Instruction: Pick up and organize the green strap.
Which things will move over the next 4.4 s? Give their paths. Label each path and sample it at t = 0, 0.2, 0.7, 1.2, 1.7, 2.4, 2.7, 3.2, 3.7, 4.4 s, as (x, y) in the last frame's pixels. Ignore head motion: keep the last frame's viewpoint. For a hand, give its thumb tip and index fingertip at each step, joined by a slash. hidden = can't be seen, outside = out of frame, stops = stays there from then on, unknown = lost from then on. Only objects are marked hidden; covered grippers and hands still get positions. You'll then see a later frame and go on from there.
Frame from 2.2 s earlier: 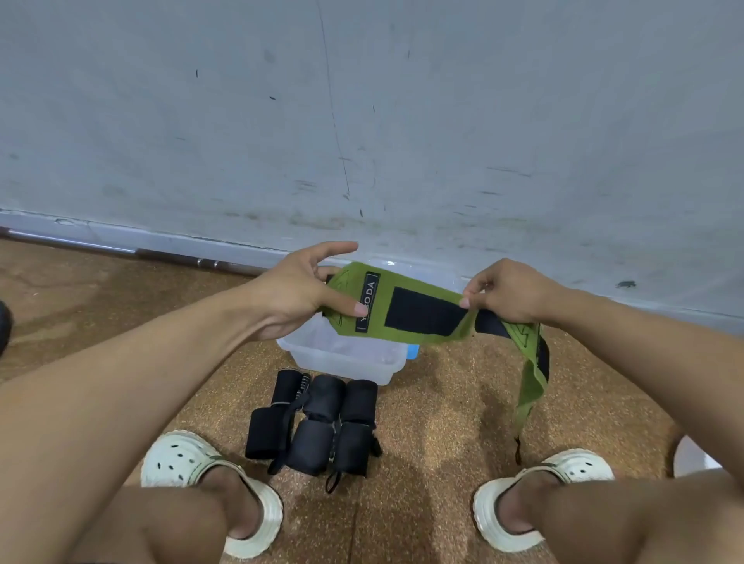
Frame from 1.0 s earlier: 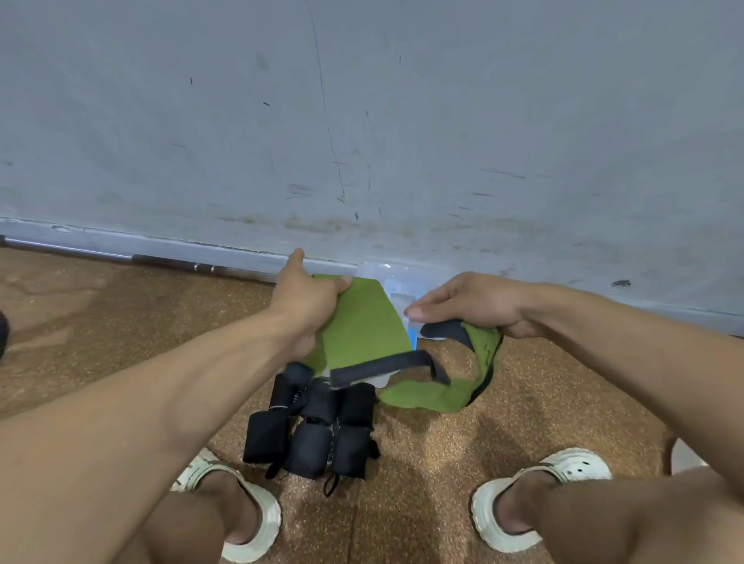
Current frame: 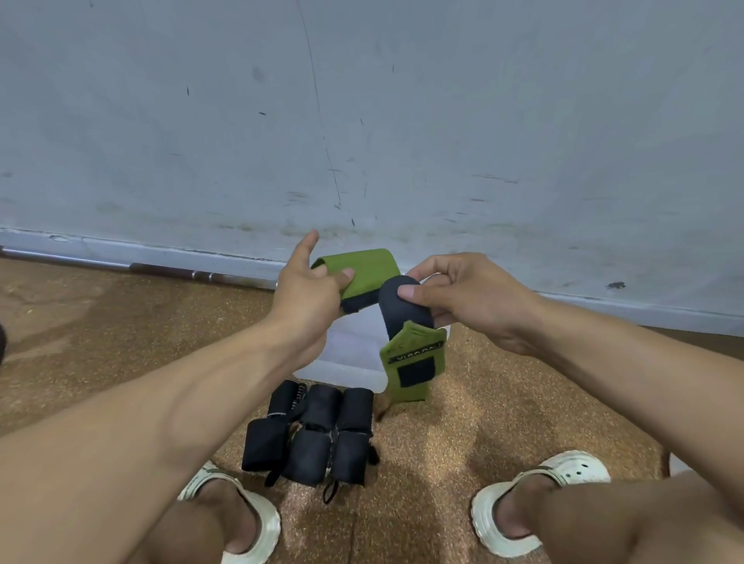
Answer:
green wrist strap: (393, 308) (391, 304) (391, 330) (379, 323) (381, 335) (376, 348) (396, 373) (410, 331) (405, 325) (414, 334)
left hand: (350, 275)/(314, 230) (359, 272)/(320, 217) (373, 280)/(330, 218) (380, 289)/(316, 219) (377, 278)/(297, 245) (392, 275)/(340, 225) (412, 295)/(407, 247) (412, 261)/(408, 240) (388, 249)/(407, 264) (388, 251)/(398, 246)
right hand: (402, 292)/(403, 289) (397, 289)/(404, 292) (398, 290)/(409, 292) (391, 280)/(418, 276) (397, 306)/(393, 311) (435, 255)/(430, 243) (417, 297)/(395, 314) (428, 243)/(417, 262) (420, 275)/(416, 242) (409, 270)/(415, 246)

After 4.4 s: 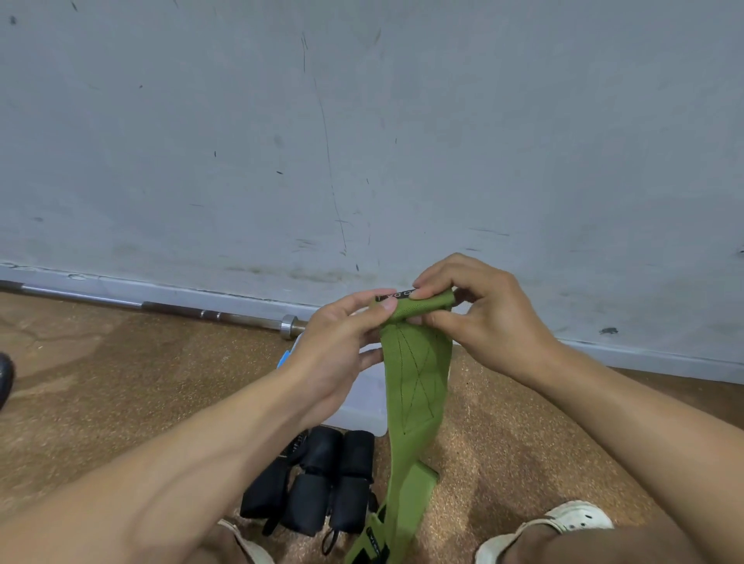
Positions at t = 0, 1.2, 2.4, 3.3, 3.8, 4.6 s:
green wrist strap: (415, 378) (398, 366) (415, 366) (414, 359) (410, 359) (397, 360)
left hand: (392, 303)/(401, 298) (393, 318)/(393, 294) (407, 338)/(403, 302) (406, 340)/(402, 295) (393, 298)/(421, 314) (391, 334)/(381, 284)
right hand: (411, 320)/(416, 300) (412, 325)/(405, 293) (427, 331)/(417, 301) (426, 326)/(407, 308) (410, 337)/(403, 294) (400, 327)/(407, 275)

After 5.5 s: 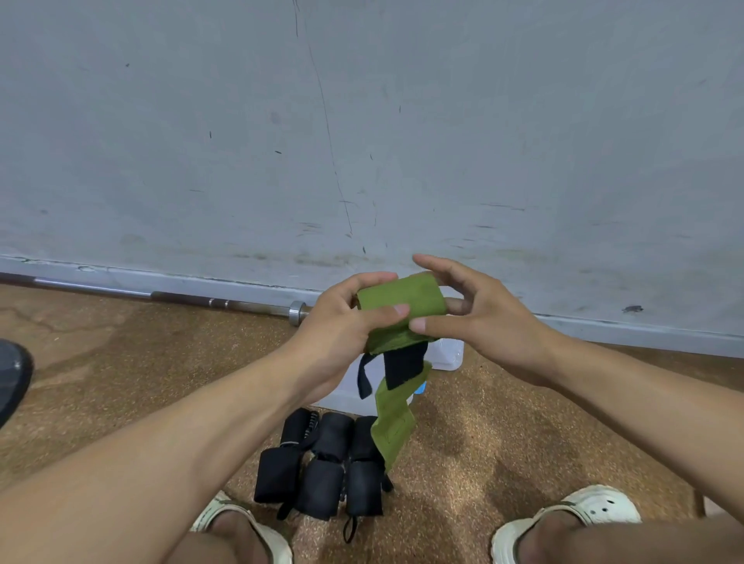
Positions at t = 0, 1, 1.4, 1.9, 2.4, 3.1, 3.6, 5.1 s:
green wrist strap: (401, 328) (406, 345) (402, 345) (411, 338) (408, 343) (407, 345) (407, 321) (407, 331)
left hand: (403, 311)/(398, 280) (397, 288)/(414, 294) (405, 317)/(394, 285) (403, 322)/(420, 309) (404, 295)/(412, 288) (407, 311)/(397, 269) (406, 301)/(409, 292) (398, 303)/(387, 287)
right hand: (415, 326)/(412, 263) (425, 320)/(420, 274) (436, 312)/(412, 294) (434, 316)/(429, 264) (427, 336)/(420, 257) (419, 323)/(419, 273) (424, 306)/(424, 269) (419, 339)/(413, 286)

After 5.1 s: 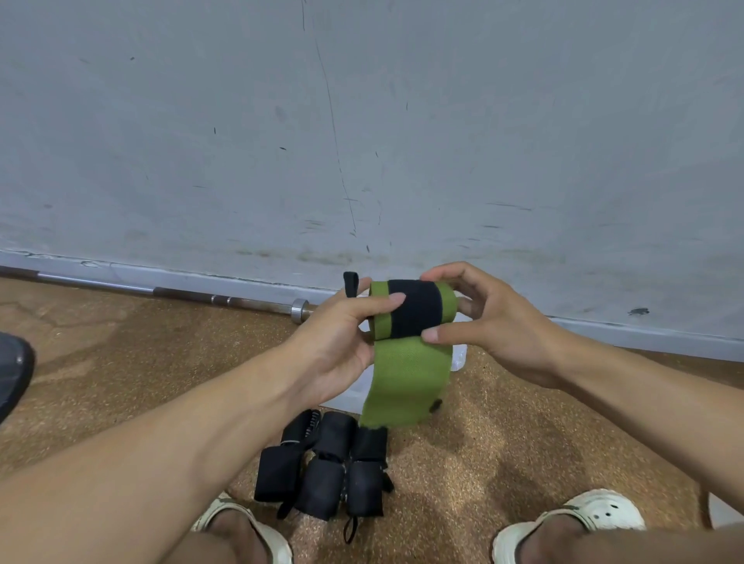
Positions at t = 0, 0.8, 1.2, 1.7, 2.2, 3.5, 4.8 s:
left hand: (405, 302)/(392, 286) (407, 302)/(391, 278) (410, 315)/(396, 273) (412, 321)/(401, 284) (407, 316)/(380, 274) (386, 293)/(355, 283) (419, 332)/(384, 318)
right hand: (426, 340)/(420, 286) (424, 328)/(422, 266) (430, 323)/(410, 306) (426, 330)/(428, 285) (439, 330)/(414, 284) (406, 317)/(408, 302) (405, 313)/(429, 289)

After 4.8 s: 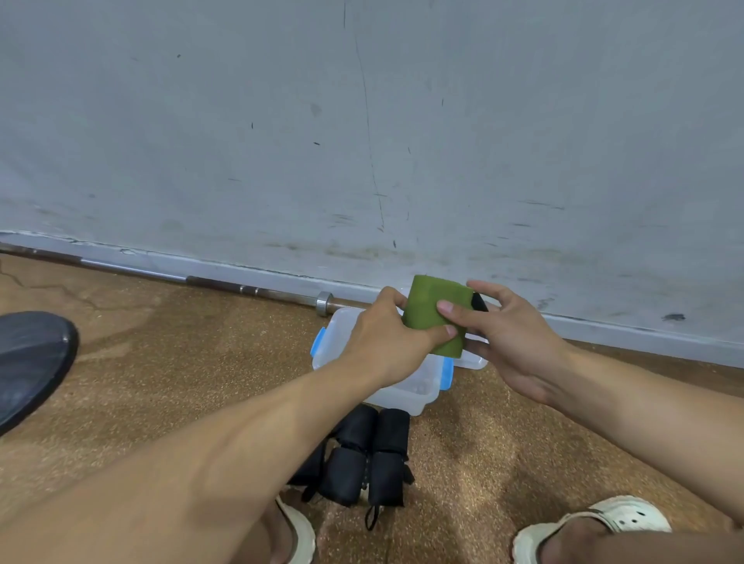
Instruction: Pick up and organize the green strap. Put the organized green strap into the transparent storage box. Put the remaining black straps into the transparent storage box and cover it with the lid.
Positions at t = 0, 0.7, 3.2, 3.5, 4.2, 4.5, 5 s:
green wrist strap: (438, 314) (382, 302) (355, 361) stops
left hand: (454, 326)/(417, 311) (343, 325)/(328, 314) (326, 374)/(317, 370) (327, 376)/(317, 371) (321, 372)/(315, 361) (337, 415)/(336, 402) (366, 465)/(369, 447)
right hand: (441, 307)/(462, 284) (386, 326)/(382, 270) (360, 359)/(364, 359) (358, 358)/(362, 359) (368, 349)/(381, 342) (385, 366)/(383, 364) (385, 472)/(408, 474)

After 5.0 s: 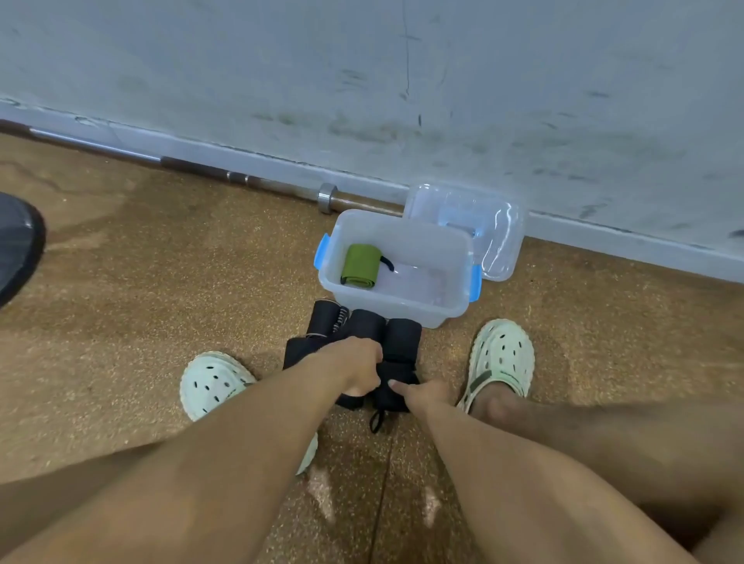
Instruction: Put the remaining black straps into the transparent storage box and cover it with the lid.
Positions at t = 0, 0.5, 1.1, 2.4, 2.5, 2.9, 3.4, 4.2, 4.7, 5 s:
rolled black strap: (393, 387) (390, 389) (399, 294) (390, 267) stops
rolled black strap: (402, 341) (402, 341) (402, 341) (402, 341) (402, 341) (402, 341) (400, 340) (398, 344) (407, 289) (439, 253)
left hand: (375, 377)/(378, 358) (356, 375)/(357, 365) (348, 306)/(351, 284) (344, 278)/(342, 249) (345, 278)/(342, 259) (357, 289)/(359, 276) (358, 307)/(370, 294) (356, 285)/(365, 269) (357, 269)/(370, 233) (342, 257)/(349, 222)
right hand: (392, 382)/(415, 384) (374, 387)/(399, 388) (393, 313)/(417, 267) (387, 262)/(407, 271) (390, 259)/(404, 274) (431, 247)/(431, 250) (401, 335)/(431, 344) (386, 346)/(402, 343) (396, 291)/(400, 289) (422, 252)/(455, 255)

